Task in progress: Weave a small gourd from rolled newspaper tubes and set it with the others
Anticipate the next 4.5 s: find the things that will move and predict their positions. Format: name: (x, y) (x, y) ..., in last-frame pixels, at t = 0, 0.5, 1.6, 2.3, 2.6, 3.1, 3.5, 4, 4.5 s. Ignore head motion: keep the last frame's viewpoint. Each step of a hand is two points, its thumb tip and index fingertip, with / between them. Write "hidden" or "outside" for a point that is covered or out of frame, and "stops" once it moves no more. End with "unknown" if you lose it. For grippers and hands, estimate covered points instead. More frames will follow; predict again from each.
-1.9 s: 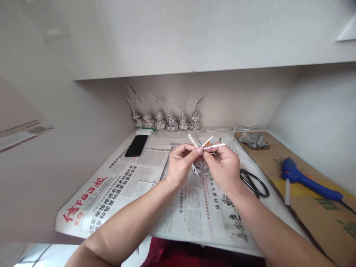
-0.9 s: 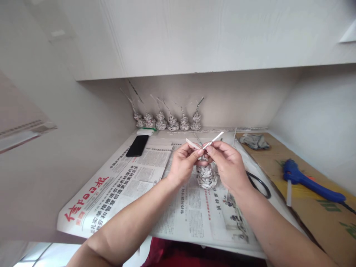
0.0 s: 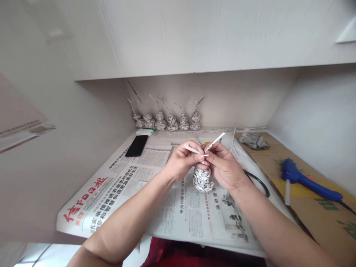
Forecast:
woven newspaper gourd: (203, 176) (202, 172) (197, 168) (198, 166) (198, 166) (201, 166) (198, 163) (200, 161) (201, 163)
left hand: (206, 156)/(200, 153) (205, 152)/(197, 149) (202, 147)/(198, 145) (203, 149)/(200, 148) (202, 148)/(198, 147) (204, 151)/(201, 150) (202, 149)/(198, 150) (203, 149)/(198, 150) (205, 150)/(200, 153)
right hand: (205, 152)/(207, 151) (203, 150)/(204, 151) (203, 149)/(200, 148) (203, 150)/(205, 149) (201, 150)/(204, 150) (202, 150)/(203, 148) (206, 151)/(199, 148) (209, 148)/(210, 137) (206, 148)/(207, 151)

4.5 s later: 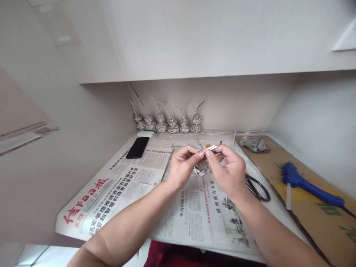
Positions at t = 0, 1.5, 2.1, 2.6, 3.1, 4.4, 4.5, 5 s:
woven newspaper gourd: (202, 165) (200, 166) (205, 172) (199, 174) (198, 171) (200, 171) (197, 171) (191, 181)
left hand: (206, 153)/(201, 155) (203, 151)/(200, 154) (206, 153)/(200, 153) (206, 160)/(200, 154) (206, 155)/(199, 154) (212, 162)/(206, 156) (211, 158)/(206, 156) (207, 155)/(205, 154)

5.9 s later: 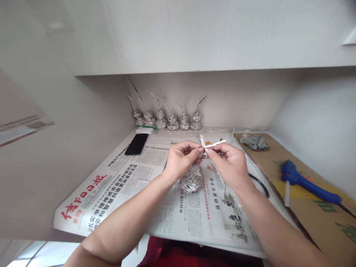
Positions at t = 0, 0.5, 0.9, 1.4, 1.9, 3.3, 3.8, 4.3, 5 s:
woven newspaper gourd: (191, 177) (195, 173) (195, 173) (194, 172) (194, 172) (190, 169) (192, 173) (193, 174) (195, 176)
blue hot glue gun: (303, 182) (303, 182) (303, 182) (303, 182) (303, 182) (303, 182) (300, 180) (279, 179) (254, 179)
left hand: (207, 149)/(203, 149) (206, 149)/(202, 151) (208, 152)/(202, 153) (206, 148)/(200, 151) (207, 148)/(206, 151) (203, 146)/(199, 147) (207, 149)/(204, 149) (209, 153)/(207, 150) (212, 155)/(209, 153)
right hand: (205, 149)/(206, 150) (206, 151)/(207, 152) (207, 153)/(207, 152) (203, 151)/(205, 152) (208, 148)/(208, 152) (253, 164)/(253, 160) (311, 189)/(307, 175) (268, 189)/(260, 180) (247, 191)/(244, 179)

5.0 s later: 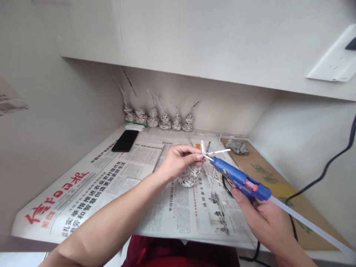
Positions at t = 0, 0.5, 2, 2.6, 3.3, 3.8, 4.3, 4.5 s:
woven newspaper gourd: (189, 174) (189, 174) (191, 174) (190, 174) (191, 174) (189, 173) (186, 168) (185, 168)
blue hot glue gun: (240, 178) (241, 182) (238, 185) (264, 179) (274, 181) stops
left hand: (207, 156)/(203, 154) (207, 156)/(203, 154) (204, 154)/(202, 153) (204, 153)/(200, 151) (203, 153)/(199, 151) (204, 152)/(199, 151) (199, 147)/(194, 149) (200, 148)/(194, 149)
right hand: (233, 189)/(230, 178) (234, 190)/(232, 183) (245, 193)/(239, 176) (267, 181)/(267, 172) (281, 187)/(276, 176) (219, 161)/(218, 155) (202, 145)/(202, 146) (201, 146)/(201, 145)

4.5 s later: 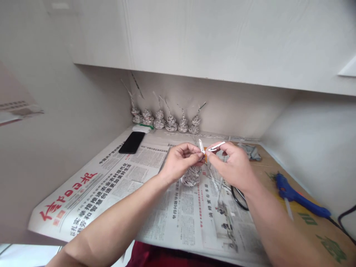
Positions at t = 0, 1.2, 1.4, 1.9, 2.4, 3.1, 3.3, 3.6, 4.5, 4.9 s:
left hand: (207, 154)/(200, 154) (205, 155)/(200, 154) (205, 156)/(200, 156) (205, 155)/(201, 154) (208, 158)/(203, 155) (207, 159)/(203, 156) (207, 159)/(203, 156) (208, 160)/(203, 156) (198, 149)/(193, 145) (196, 148)/(192, 145)
right hand: (208, 151)/(208, 151) (207, 151)/(206, 153) (206, 152)/(205, 155) (207, 152)/(206, 153) (206, 155)/(208, 153) (206, 155)/(207, 154) (206, 155)/(206, 154) (207, 154)/(206, 154) (219, 158)/(218, 159) (218, 160)/(217, 161)

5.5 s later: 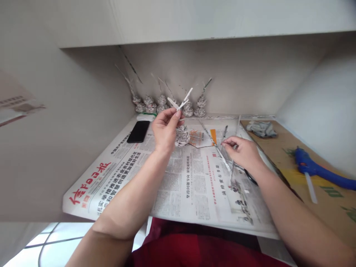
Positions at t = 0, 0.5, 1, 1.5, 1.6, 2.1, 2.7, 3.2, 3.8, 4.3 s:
woven newspaper gourd: (181, 134) (179, 135) (182, 142) (187, 144) (187, 145) (187, 144) (186, 144) (188, 147) stops
black scissors: (249, 175) (249, 175) (249, 175) (251, 167) (251, 167) (248, 149) stops
short newspaper tube scrap: hidden hidden hidden hidden hidden (238, 169) (238, 169) (243, 173) (245, 184) (233, 144)
left hand: (181, 111)/(176, 111) (181, 112)/(177, 111) (184, 113)/(180, 115) (190, 119)/(186, 119) (192, 120)/(187, 119) (190, 119)/(185, 118) (191, 118)/(185, 118) (196, 119)/(187, 120) (199, 122)/(190, 122) (199, 122)/(193, 122)
right hand: (224, 145)/(222, 146) (223, 145)/(221, 145) (233, 145)/(233, 147) (261, 173)/(263, 168) (258, 175)/(259, 169) (256, 157)/(255, 152) (244, 170)/(242, 171) (248, 176)/(245, 174) (249, 189)/(249, 193) (231, 149)/(230, 150)

